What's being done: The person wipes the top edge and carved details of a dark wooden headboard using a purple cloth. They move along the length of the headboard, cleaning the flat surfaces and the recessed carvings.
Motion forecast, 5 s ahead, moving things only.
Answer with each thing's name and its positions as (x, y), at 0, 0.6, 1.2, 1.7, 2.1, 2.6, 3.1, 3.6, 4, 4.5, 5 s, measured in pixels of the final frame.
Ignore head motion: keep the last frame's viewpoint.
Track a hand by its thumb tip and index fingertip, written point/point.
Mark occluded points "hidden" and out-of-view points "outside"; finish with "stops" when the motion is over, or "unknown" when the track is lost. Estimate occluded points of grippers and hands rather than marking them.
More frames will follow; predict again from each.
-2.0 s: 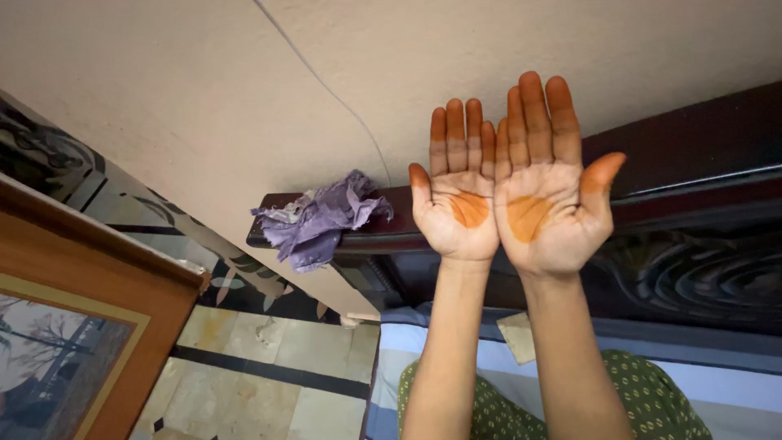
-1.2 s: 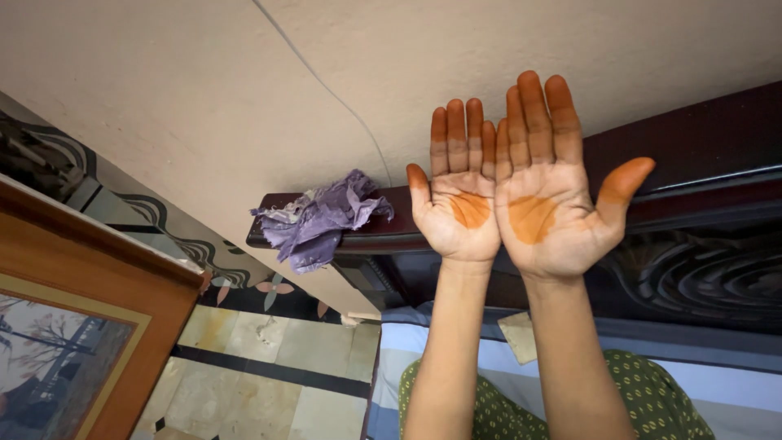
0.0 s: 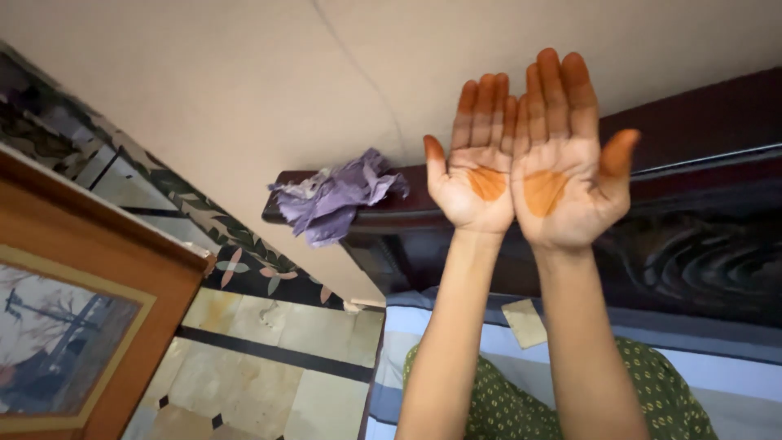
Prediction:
purple cloth: (336, 199) (325, 199) (292, 193) (333, 199) (298, 198) (366, 208) (295, 199) (414, 201) (539, 147) (495, 167) (599, 155)
left hand: (424, 133)/(472, 84) (244, 247)/(262, 218) (274, 229)/(271, 205) (300, 229)/(278, 200) (294, 238)/(279, 205) (292, 222)/(278, 201) (234, 234)/(263, 202) (367, 229)/(387, 201) (386, 234)/(416, 198) (497, 216)/(515, 174) (621, 191)/(613, 152)
right hand: (654, 126)/(577, 57) (318, 216)/(346, 179) (297, 212)/(287, 197) (322, 190)/(329, 166) (276, 193)/(281, 176) (355, 208)/(353, 189) (277, 204)/(275, 180) (402, 202)/(401, 178) (478, 182)/(517, 162) (480, 208)/(480, 189) unknown

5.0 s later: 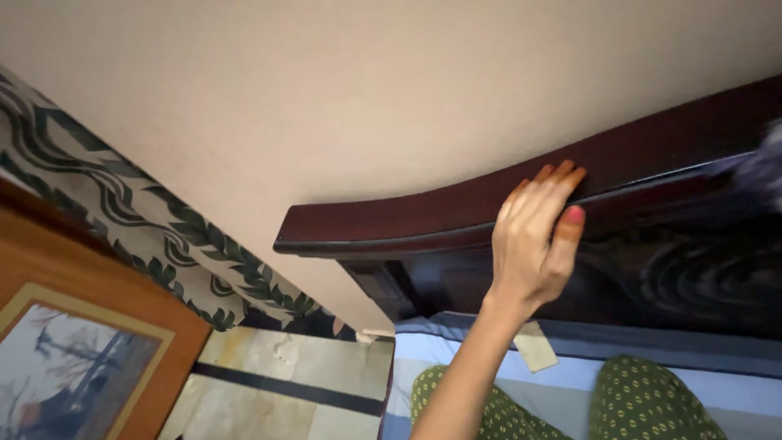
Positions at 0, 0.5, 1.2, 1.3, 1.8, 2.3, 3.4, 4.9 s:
purple cloth: (567, 177) (683, 158) (640, 158) (595, 159) outside outside outside outside
left hand: (580, 208)/(574, 175) (575, 213)/(576, 173) (568, 219)/(559, 163) (541, 220)/(538, 154) outside outside outside outside

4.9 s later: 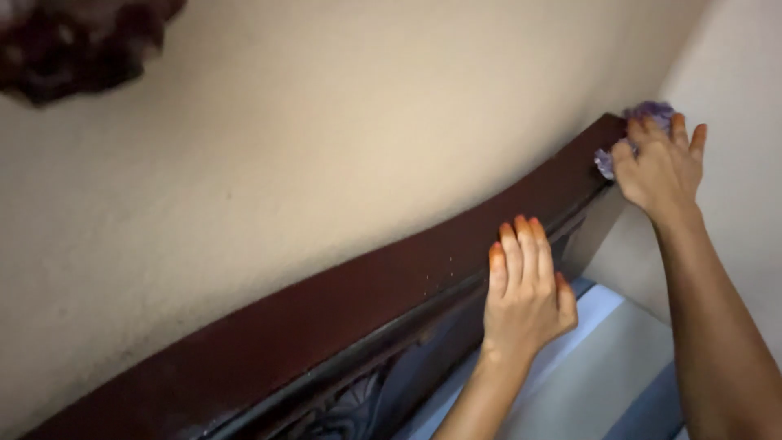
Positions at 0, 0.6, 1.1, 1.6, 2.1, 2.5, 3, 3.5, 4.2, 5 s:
purple cloth: (635, 137) (558, 180) (572, 160) (465, 257) (258, 336) (299, 304) outside (140, 370) outside outside
left hand: (555, 276)/(528, 219) (555, 283)/(530, 220) (540, 339)/(502, 258) outside/(434, 390) outside outside outside outside outside outside
right hand: (620, 146)/(629, 120) (554, 197)/(543, 179) (571, 163)/(581, 139) (445, 267)/(441, 254) (271, 353)/(282, 320) (274, 310)/(293, 279) outside (147, 388)/(156, 339) outside outside

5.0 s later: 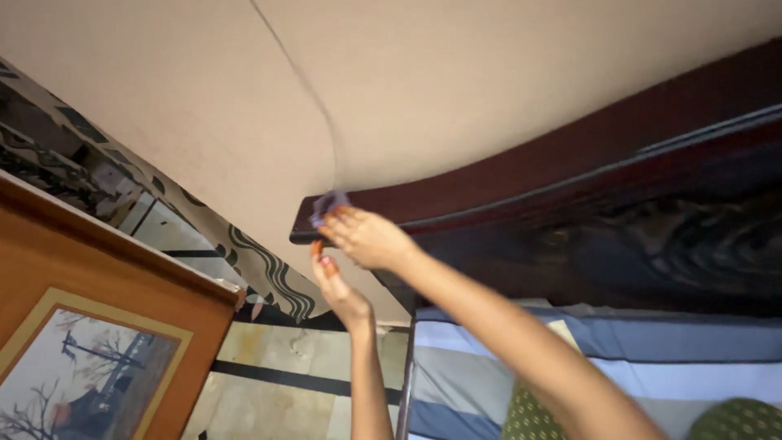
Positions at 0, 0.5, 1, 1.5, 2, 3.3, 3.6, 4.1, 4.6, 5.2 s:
purple cloth: (331, 210) (491, 206) (590, 241) (652, 278) (758, 261) (472, 204) (339, 227) (345, 245) (536, 228) (320, 240)
left hand: (324, 261)/(320, 242) (461, 245)/(460, 223) (598, 244)/(604, 239) (569, 206)/(585, 206) (727, 279)/(721, 238) (351, 264)/(350, 234) (301, 270)/(301, 250) (357, 267)/(344, 244) (407, 257)/(376, 229) (309, 284)/(306, 260)
right hand: (344, 245)/(322, 220) (505, 239)/(487, 202) (640, 275)/(638, 213) (737, 251)/(727, 240) (765, 241)/(752, 233) (463, 241)/(459, 203) (358, 261)/(326, 238) (391, 261)/(352, 256) (558, 244)/(521, 233) (349, 255)/(304, 245)

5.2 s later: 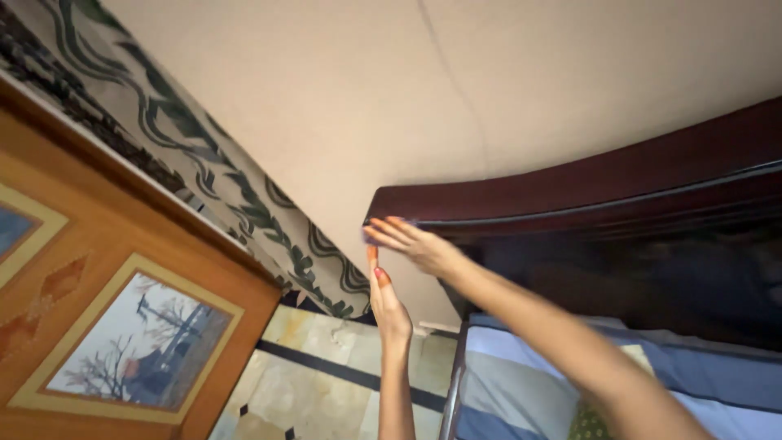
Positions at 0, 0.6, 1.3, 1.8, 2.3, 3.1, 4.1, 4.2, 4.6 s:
purple cloth: (385, 230) (499, 211) outside outside outside outside outside outside outside
left hand: (377, 270)/(372, 247) (519, 264)/(486, 226) (607, 268)/(583, 218) outside outside outside outside outside outside
right hand: (411, 247)/(370, 233) (520, 232)/(491, 214) outside outside outside outside outside outside outside

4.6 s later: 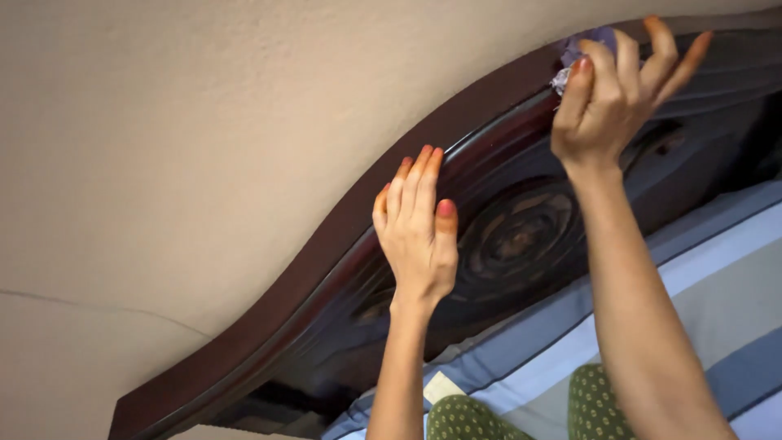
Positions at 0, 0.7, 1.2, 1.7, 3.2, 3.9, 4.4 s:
purple cloth: (586, 61) (520, 58) (413, 161) (614, 30) outside outside outside
left hand: (447, 199)/(435, 152) (416, 229)/(389, 181) (394, 221)/(370, 175) (472, 148)/(463, 115) outside outside (759, 75)/(751, 47)
right hand: (578, 70)/(571, 54) (510, 67)/(524, 63) (383, 187)/(386, 174) (609, 27)/(609, 36) outside outside (780, 32)/(777, 25)

